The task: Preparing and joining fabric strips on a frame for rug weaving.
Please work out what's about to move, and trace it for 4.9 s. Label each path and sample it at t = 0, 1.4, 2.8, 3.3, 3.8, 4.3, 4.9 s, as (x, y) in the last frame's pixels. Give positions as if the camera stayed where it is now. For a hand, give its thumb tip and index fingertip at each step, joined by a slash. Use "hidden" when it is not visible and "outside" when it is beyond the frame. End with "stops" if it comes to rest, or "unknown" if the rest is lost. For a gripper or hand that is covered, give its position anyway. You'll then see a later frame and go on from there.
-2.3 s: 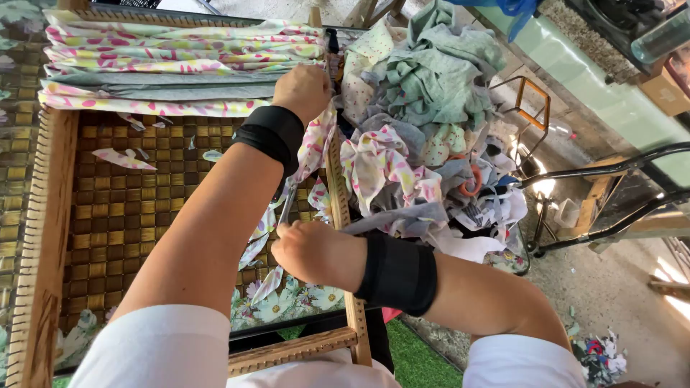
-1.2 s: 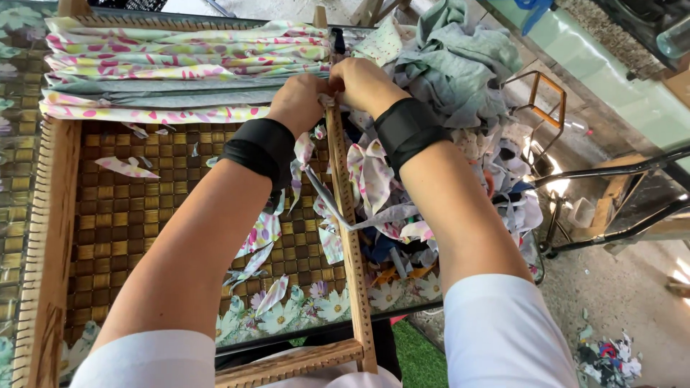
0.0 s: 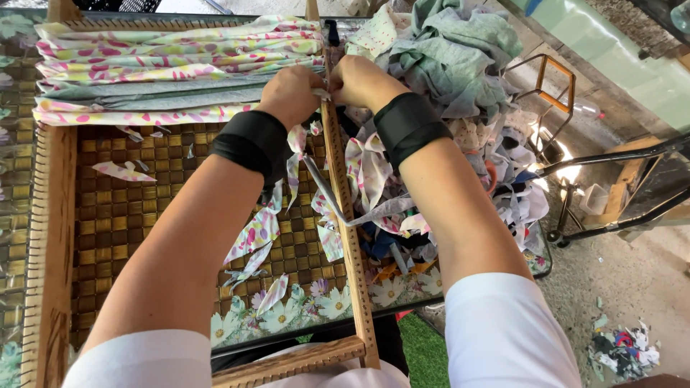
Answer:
long knotted grey and pink-patterned fabric strip: (347, 222) (343, 216) (342, 215) (345, 217) (343, 219) (338, 214) (274, 155)
left hand: (320, 100)/(322, 88) (305, 110)/(332, 100) (320, 127)/(310, 95) (320, 100)/(321, 94) (310, 98)/(304, 97) (310, 102)/(307, 100) (188, 115)/(181, 115)
right hand: (334, 98)/(331, 89) (334, 85)/(336, 86) (335, 91)/(334, 90) (334, 93)/(333, 94) (336, 101)/(333, 92) (328, 85)/(328, 83) (322, 77)/(326, 80)

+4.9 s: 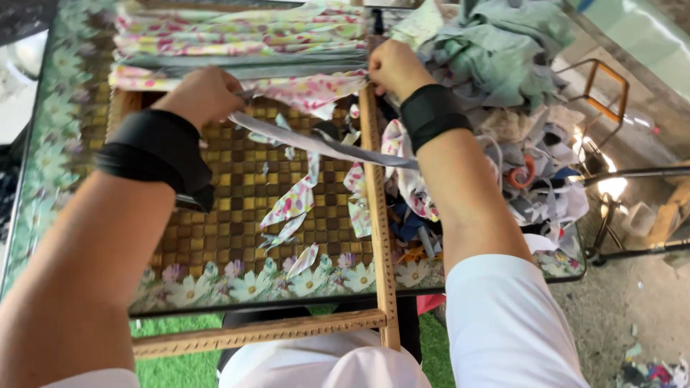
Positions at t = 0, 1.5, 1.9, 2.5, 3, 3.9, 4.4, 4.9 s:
long knotted grey and pink-patterned fabric strip: (318, 147) (254, 168) (257, 177) (257, 182) (256, 182) (278, 186) (341, 103) (298, 162)
left hand: (245, 104)/(239, 104) (66, 107)/(65, 96) (71, 89)/(68, 86) (70, 94)/(62, 94) (79, 89)/(69, 87) (87, 74)/(80, 70) (70, 74)/(64, 70) (76, 75)/(60, 73)
right hand: (371, 74)/(374, 77) (365, 84)/(368, 87) (366, 84)/(369, 87) (367, 84)/(369, 88) (365, 82)/(366, 81) (380, 240)/(387, 243) unknown

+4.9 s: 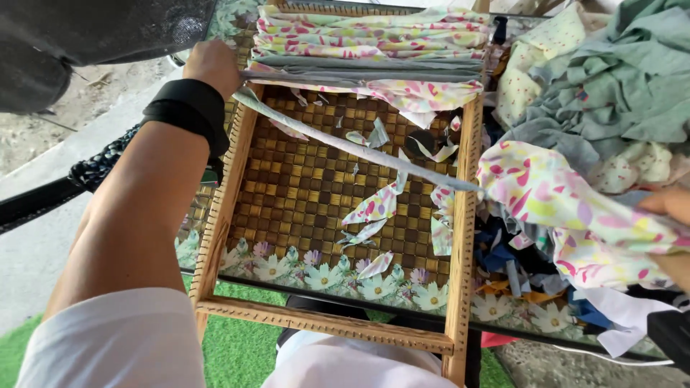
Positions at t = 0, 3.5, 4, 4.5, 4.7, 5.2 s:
long knotted grey and pink-patterned fabric strip: (399, 165) (444, 85) (441, 99) (451, 126) (438, 121) (432, 113)
left hand: (237, 70)/(227, 68) (250, 72)/(250, 66) (245, 83)/(247, 79) (249, 84)/(237, 75) (254, 79)/(242, 74) (267, 82)/(257, 72)

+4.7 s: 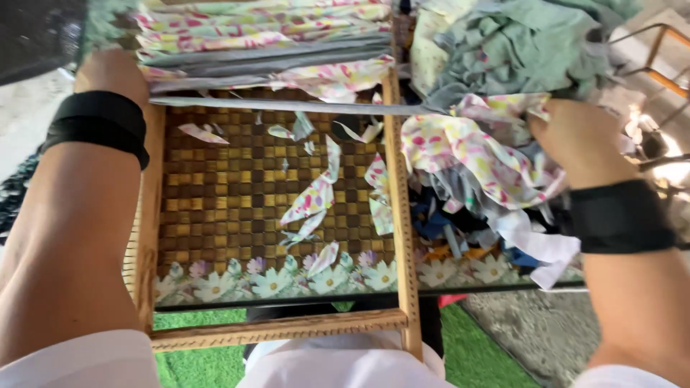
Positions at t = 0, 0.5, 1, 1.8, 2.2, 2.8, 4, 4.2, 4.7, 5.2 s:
long knotted grey and pink-patterned fabric strip: (356, 109) (348, 102) (346, 92) (331, 89) (336, 87) (331, 103) (344, 110) (353, 110) (355, 121) (357, 121)
left hand: (152, 88)/(136, 83) (166, 89)/(152, 80) unknown
right hand: (531, 124)/(546, 118) (510, 109)/(515, 111) (512, 75)/(523, 70) (535, 152)/(552, 138) (536, 154)/(557, 137) (537, 141)/(564, 119) (468, 102)/(491, 72) (419, 153)/(446, 138) (415, 175)/(437, 155) (412, 176)/(437, 157)

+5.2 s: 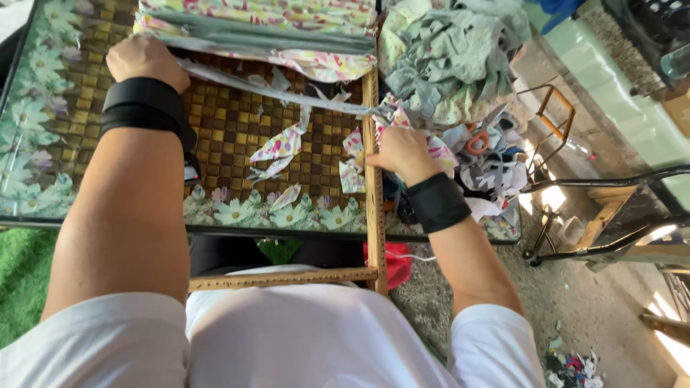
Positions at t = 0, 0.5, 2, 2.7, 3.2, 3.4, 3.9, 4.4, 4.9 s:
long knotted grey and pink-patterned fabric strip: (323, 103) (341, 111) (281, 78) (284, 73) (288, 80) (290, 79) (355, 97) (330, 106) (372, 109)
left hand: (179, 70)/(156, 58) (328, 90)/(329, 85) (334, 66)/(333, 69) (343, 68)/(346, 69) (342, 77)/(341, 76) (344, 79)/(342, 78) (348, 91)/(361, 79) (314, 119)/(307, 112) (290, 98)/(291, 93)
right hand: (367, 163)/(390, 150) (376, 143)/(403, 142) (362, 70)/(364, 63) (365, 74)/(367, 73) (371, 69)/(375, 68) (369, 69)/(373, 69) (353, 135)/(342, 124) (311, 159)/(305, 134) (471, 131)/(461, 121)

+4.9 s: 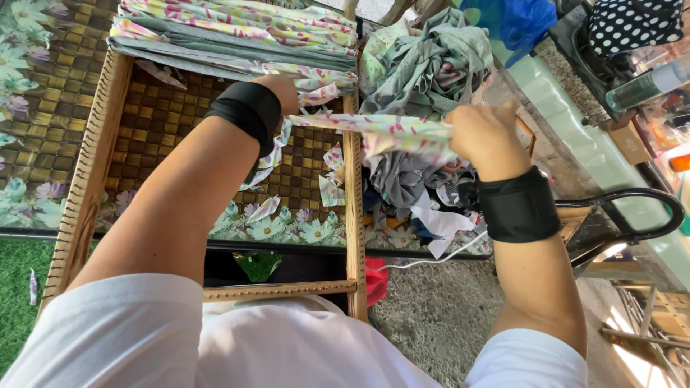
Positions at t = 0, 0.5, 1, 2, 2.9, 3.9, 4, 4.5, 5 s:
long knotted grey and pink-patterned fabric strip: (361, 125) (335, 142) (258, 174) (260, 120) (220, 132) (221, 137) (215, 134) stops
left hand: (282, 113)/(283, 108) (257, 88)/(251, 86) (217, 124)/(218, 117) (115, 32)/(129, 27) (98, 46)/(94, 45) (110, 8)/(120, 22) (106, 9)/(114, 25) (114, 35)/(101, 27) (110, 23)/(86, 10)
right hand: (454, 146)/(445, 137) (425, 167)/(411, 153) (341, 225)/(334, 213) (398, 179)/(390, 175) (337, 208)/(350, 195) (332, 225)/(343, 213) (334, 223)/(344, 212) stops

